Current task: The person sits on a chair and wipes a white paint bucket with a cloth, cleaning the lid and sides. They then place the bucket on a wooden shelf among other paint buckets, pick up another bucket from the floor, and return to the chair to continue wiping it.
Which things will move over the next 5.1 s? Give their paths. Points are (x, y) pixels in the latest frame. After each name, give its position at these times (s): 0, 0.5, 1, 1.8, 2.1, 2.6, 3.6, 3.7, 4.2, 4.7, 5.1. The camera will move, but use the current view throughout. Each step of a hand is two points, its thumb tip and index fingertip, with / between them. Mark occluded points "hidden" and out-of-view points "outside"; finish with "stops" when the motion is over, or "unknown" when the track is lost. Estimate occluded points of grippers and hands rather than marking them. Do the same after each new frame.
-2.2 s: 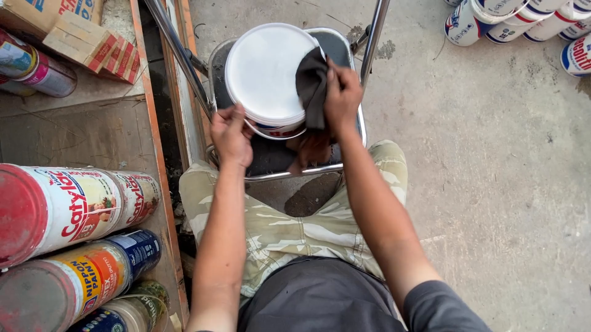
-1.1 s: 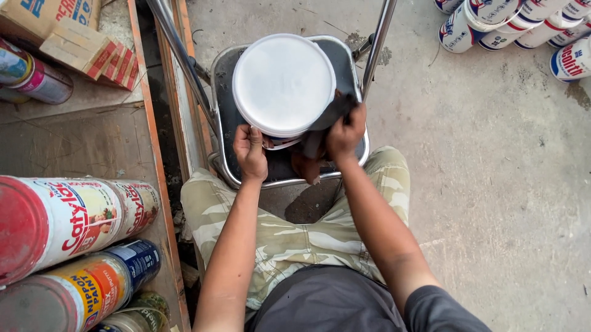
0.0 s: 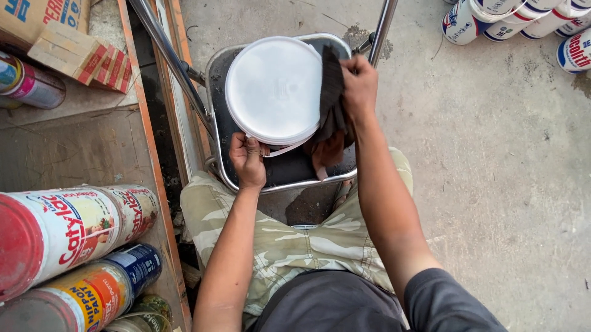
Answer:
brown cloth: (331, 106) (294, 144) (315, 169) (274, 149) (299, 138) (322, 97) (301, 177) (303, 180) (279, 160) (292, 174) (286, 177)
right hand: (336, 66)/(343, 72) (318, 132)/(319, 136) (261, 155)/(259, 154) (292, 151)/(298, 154) (326, 125)/(331, 131) (333, 63)/(335, 64) (331, 164)/(327, 160) (346, 156)/(345, 158) (274, 181)/(269, 171) (294, 174)/(292, 169) (246, 171)/(239, 156)

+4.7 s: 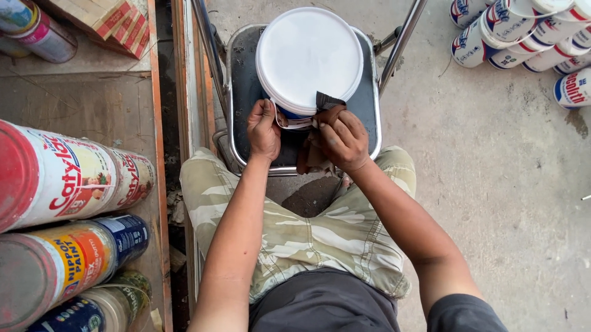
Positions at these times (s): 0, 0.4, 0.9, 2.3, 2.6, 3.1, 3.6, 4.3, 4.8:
brown cloth: (319, 131) (312, 134) (349, 127) (354, 127) (349, 124) (330, 128) (323, 137) (323, 131) (326, 127)
left hand: (268, 100)/(275, 110) (264, 98)/(270, 108) (270, 102)/(276, 111) (286, 109)/(287, 115) (293, 92)/(280, 93) (282, 84)/(246, 76) (285, 84)/(249, 76) (280, 84)/(256, 68) (278, 89)/(255, 74)
right hand: (321, 131)/(318, 126) (273, 121)/(268, 106) (390, 94)/(390, 84) (324, 126)/(355, 106) (311, 137)/(309, 120) (303, 145)/(292, 140) (289, 125)/(279, 124) (315, 146)/(308, 142) (315, 157)/(309, 154)

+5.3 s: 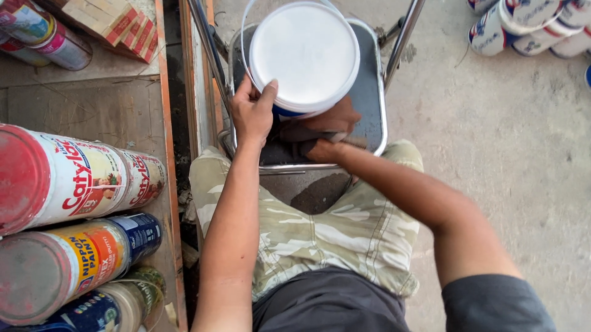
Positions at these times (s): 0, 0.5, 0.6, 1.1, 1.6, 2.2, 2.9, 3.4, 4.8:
white paint bucket: (304, 58) (303, 59) (304, 60) (303, 58) (303, 61) (303, 61) (290, 54) (298, 55) (298, 52)
brown cloth: (320, 126) (356, 112) (346, 124) (337, 127) (322, 135) (311, 137) (312, 148) (319, 127) (328, 119)
left hand: (274, 84)/(253, 69) (274, 80)/(254, 63) (272, 82)/(253, 63) (274, 81)/(254, 63) (271, 82)/(254, 63) (268, 82)/(252, 65) (245, 54)/(238, 43) (251, 57)/(234, 43) (253, 69)/(240, 43)
right hand: (298, 149)/(295, 144) (316, 122)/(334, 104) (318, 125)/(320, 122) (313, 119)/(341, 102) (296, 118)/(330, 110) (313, 127)/(328, 112) (309, 124)/(307, 116) (330, 110)/(350, 82) (315, 110)/(329, 90)

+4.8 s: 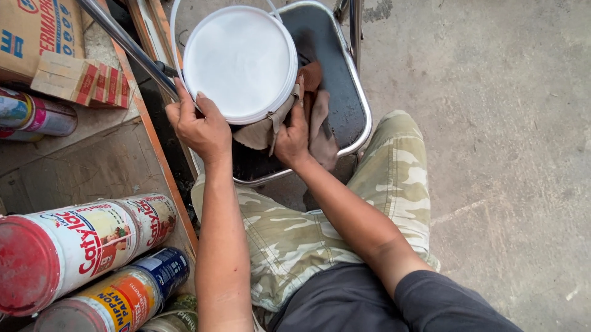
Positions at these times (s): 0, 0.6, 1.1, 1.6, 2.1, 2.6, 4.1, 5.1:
white paint bucket: (239, 65) (242, 71) (238, 75) (242, 79) (240, 78) (235, 71) (236, 71) (238, 78)
brown cloth: (295, 122) (286, 130) (295, 130) (267, 180) (274, 153) (281, 120) (299, 102) (307, 125)
left hand: (200, 97)/(177, 79) (202, 98)/(178, 82) (199, 97)/(173, 82) (201, 98)/(175, 84) (200, 99)/(175, 86) (200, 99)/(174, 86) (203, 103)/(177, 91) (216, 113)/(191, 110)
right hand: (279, 117)/(286, 92) (275, 110)/(302, 85) (267, 128)/(292, 105) (276, 173)/(281, 164) (287, 127)/(288, 115) (273, 125)/(291, 94) (304, 60)/(292, 50) (297, 89)/(297, 76)

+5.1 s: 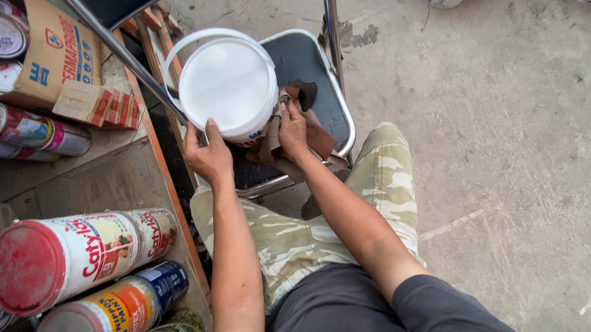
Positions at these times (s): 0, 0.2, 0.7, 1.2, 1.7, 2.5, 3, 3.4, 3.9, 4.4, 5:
brown cloth: (293, 132) (298, 130) (291, 144) (278, 149) (283, 148) (287, 117) (273, 106) (259, 131) (273, 132) stops
left hand: (209, 120)/(187, 119) (206, 122)/(186, 118) (213, 120)/(188, 119) (213, 123)/(186, 119) (210, 123)/(186, 116) (209, 123)/(181, 121) (210, 125)/(187, 122) (201, 115)/(185, 108) (224, 119)/(195, 119) stops
right hand: (282, 99)/(282, 89) (275, 112)/(276, 103) (282, 118)/(280, 122) (293, 114)/(289, 119) (261, 141)/(266, 130) (277, 72)/(275, 60) (262, 66)/(271, 66) (265, 113)/(284, 108) (283, 104)/(283, 105) (287, 109)/(287, 113) (285, 98)/(288, 106)

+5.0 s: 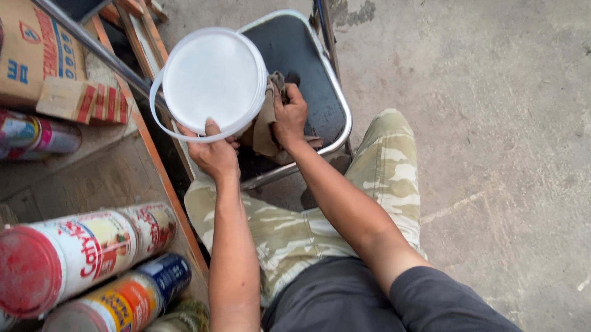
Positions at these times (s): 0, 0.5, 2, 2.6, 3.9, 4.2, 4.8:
brown cloth: (269, 124) (286, 180) (261, 121) (254, 44) (216, 26) (262, 139) (275, 102)
left hand: (211, 116)/(182, 113) (209, 118)/(188, 109) (199, 119)/(173, 111) (200, 119)/(173, 110) (200, 117)/(172, 107) (202, 121)/(171, 111) (228, 139)/(196, 132)
right hand: (274, 85)/(278, 94) (267, 139)/(271, 139) (256, 63)/(257, 68) (239, 60)/(241, 63) (217, 34)/(219, 25) (251, 90)/(259, 93) (250, 48)/(266, 44)

